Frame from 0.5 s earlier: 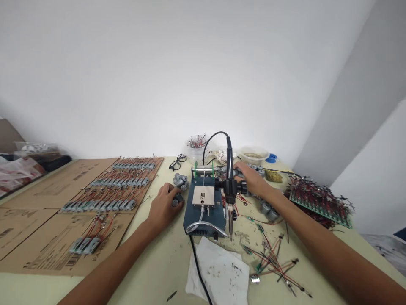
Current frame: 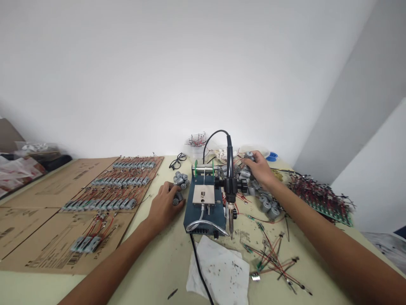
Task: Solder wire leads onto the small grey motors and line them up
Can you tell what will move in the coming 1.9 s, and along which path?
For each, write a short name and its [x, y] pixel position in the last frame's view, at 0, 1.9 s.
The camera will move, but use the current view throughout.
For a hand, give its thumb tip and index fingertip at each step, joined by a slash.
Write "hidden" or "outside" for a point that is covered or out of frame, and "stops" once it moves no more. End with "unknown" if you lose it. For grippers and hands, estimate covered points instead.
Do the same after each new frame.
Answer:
left hand: [182, 200]/[180, 192] [186, 237]/[205, 219]

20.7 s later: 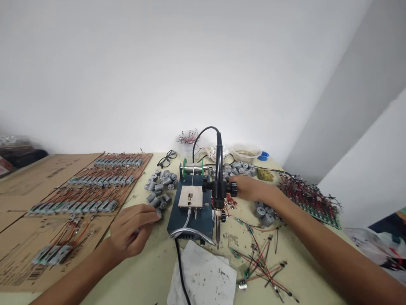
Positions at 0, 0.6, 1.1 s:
left hand: [147, 218]/[160, 220] [145, 212]/[157, 215] [148, 208]/[159, 211]

